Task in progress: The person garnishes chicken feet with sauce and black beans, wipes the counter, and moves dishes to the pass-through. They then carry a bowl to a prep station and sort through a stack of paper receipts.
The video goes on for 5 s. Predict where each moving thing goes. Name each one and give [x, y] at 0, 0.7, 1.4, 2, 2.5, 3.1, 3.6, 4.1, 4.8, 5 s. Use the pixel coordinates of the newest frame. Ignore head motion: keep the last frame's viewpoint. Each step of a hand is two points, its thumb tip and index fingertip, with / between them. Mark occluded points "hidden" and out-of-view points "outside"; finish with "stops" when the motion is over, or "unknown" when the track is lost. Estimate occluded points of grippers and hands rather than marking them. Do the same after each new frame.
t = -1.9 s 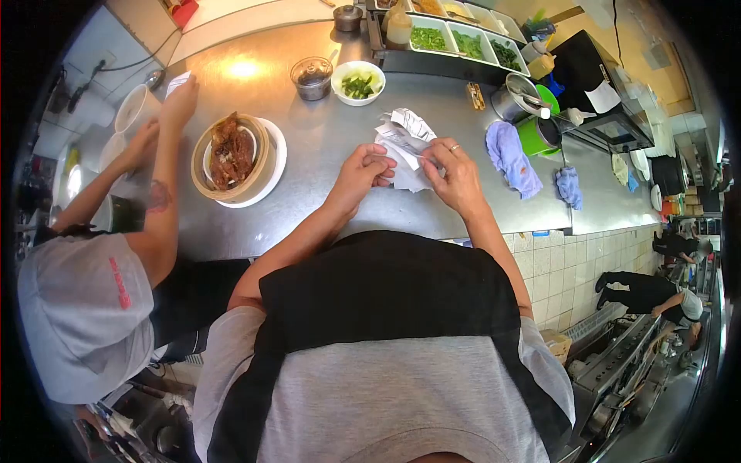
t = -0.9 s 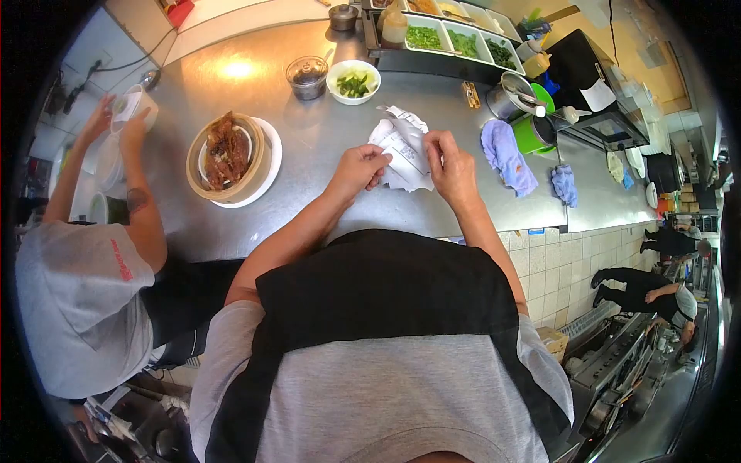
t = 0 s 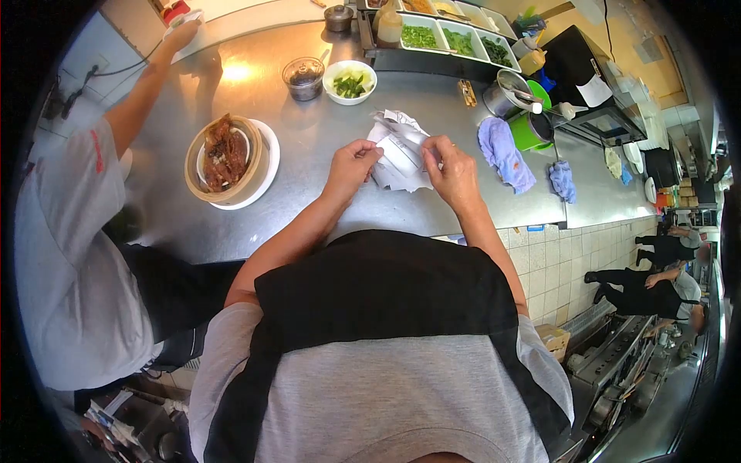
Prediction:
stack of paper receipts on a spike: [398, 150] [400, 153] [399, 152] [399, 151] [398, 150] [401, 153] [406, 153] [408, 155] [405, 161] [409, 163]
left hand: [382, 152]/[382, 152] [391, 171]/[390, 171] [389, 170]/[392, 174] [391, 171]/[392, 179] [396, 169]/[400, 176] [385, 164]/[383, 165] [393, 176]/[389, 178] [394, 179]/[390, 183] [381, 156]/[379, 150] [382, 163]/[380, 156]
right hand: [426, 151]/[430, 146] [423, 159]/[423, 151] [420, 156]/[424, 154] [420, 158]/[423, 155] [414, 169]/[413, 159] [422, 159]/[426, 156] [427, 157]/[433, 156] [434, 160]/[439, 156] [423, 167]/[428, 166] [430, 164]/[436, 162]

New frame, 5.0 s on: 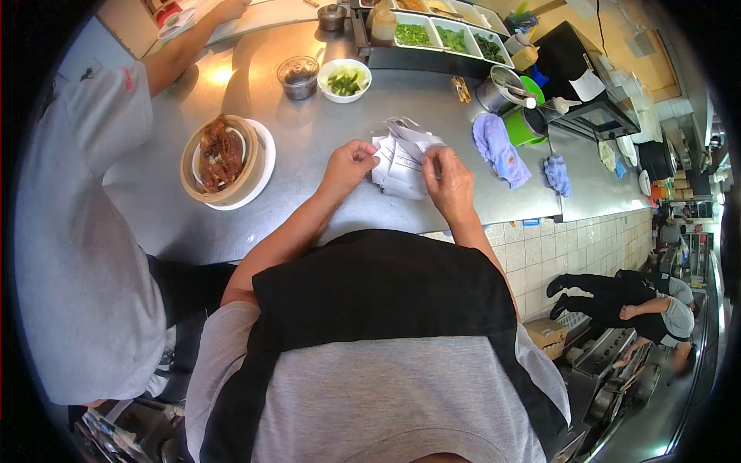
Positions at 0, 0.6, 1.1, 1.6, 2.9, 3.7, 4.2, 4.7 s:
left hand: [378, 160]/[376, 153] [383, 172]/[381, 161] [388, 177]/[384, 170] [390, 176]/[386, 174] [392, 186]/[386, 186] stops
right hand: [426, 160]/[433, 158] [429, 171]/[423, 162] [417, 175]/[424, 162] [416, 180]/[423, 162] [423, 160]/[429, 162] stops

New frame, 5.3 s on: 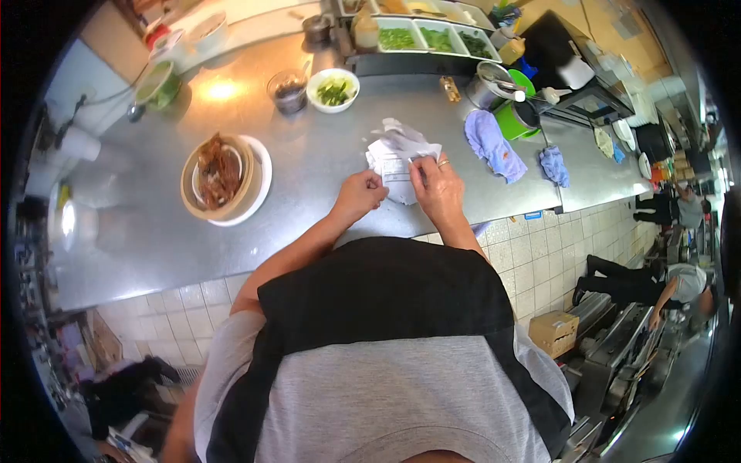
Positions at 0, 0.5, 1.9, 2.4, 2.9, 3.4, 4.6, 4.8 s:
stack of paper receipts on a spike: [401, 159] [407, 162] [429, 87] [429, 87] [429, 87] [429, 87] [429, 87] hidden
bamboo steamer of chicken feet on a white plate: [220, 177] [220, 177] [220, 177] [232, 182] [415, 241] [578, 348] [643, 319] [648, 287]
left hand: [385, 192]/[380, 194] [410, 134]/[415, 120] [189, 172]/[177, 158] [191, 180]/[207, 181] [342, 214]/[351, 206] [565, 309]/[561, 300] [641, 305]/[637, 300] [645, 274]/[641, 269]
right hand: [414, 167]/[419, 167] [420, 200]/[424, 194] [452, 190]/[454, 179] [270, 170]/[277, 151] [435, 244]/[430, 213] [571, 360]/[573, 348] [638, 330]/[637, 325] [643, 296]/[642, 291]

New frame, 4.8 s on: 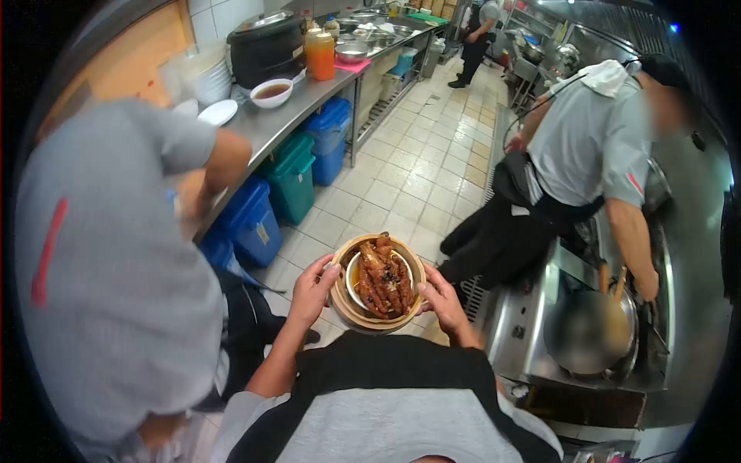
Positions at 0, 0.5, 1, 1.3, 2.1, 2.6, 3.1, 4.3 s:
bamboo steamer of chicken feet on a white plate: [379, 281] [413, 120] [416, 67] [434, 51] [446, 36] [458, 30] [444, 20] [422, 13]
left hand: [337, 267]/[336, 258] [385, 114]/[382, 119] [394, 63]/[396, 73] [415, 47]/[419, 52] [432, 33]/[434, 36] [446, 25]/[448, 28] [434, 16]/[436, 18] [421, 9]/[417, 12]
right hand: [419, 285]/[419, 264] [438, 128]/[439, 126] [434, 70]/[432, 73] [448, 54]/[449, 57] [457, 35]/[456, 38] [467, 29]/[468, 31] [452, 19]/[451, 20] [431, 10]/[431, 8]

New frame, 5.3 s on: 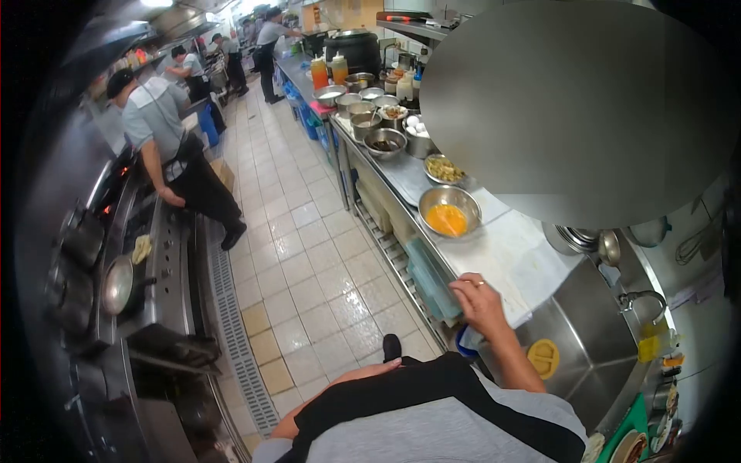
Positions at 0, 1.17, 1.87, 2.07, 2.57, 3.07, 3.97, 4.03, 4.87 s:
stack of paper receipts on a spike: hidden [414, 16] [444, 26] [432, 41] [378, 118] [401, 175] [407, 183] stops
left hand: [378, 377]/[384, 373] [290, 167]/[291, 168] [307, 149]/[308, 150] unknown
right hand: [459, 292]/[456, 286] [414, 4]/[416, 4] [445, 8]/[451, 9] unknown

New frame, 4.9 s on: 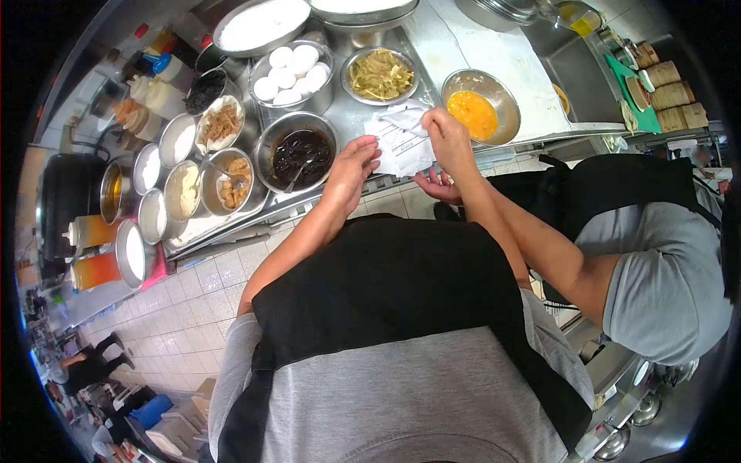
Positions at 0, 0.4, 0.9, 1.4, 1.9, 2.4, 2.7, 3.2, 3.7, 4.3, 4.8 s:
left hand: [371, 145]/[376, 139] [379, 141]/[384, 129] [376, 139]/[380, 134] [386, 145]/[391, 140] [391, 142]/[396, 136] [378, 143]/[384, 140] [392, 145]/[390, 144] [399, 148]/[398, 155] [396, 146]/[397, 152] [387, 139]/[397, 142] [390, 152]/[396, 147]
right hand: [431, 123]/[424, 123] [420, 149]/[414, 136] [423, 135]/[428, 126] [429, 143]/[423, 133] [419, 154]/[422, 143] [425, 139]/[429, 134] [426, 137]/[429, 132] [423, 138]/[429, 133] [428, 134]/[432, 129] [423, 143]/[427, 137] [430, 132]/[434, 126]

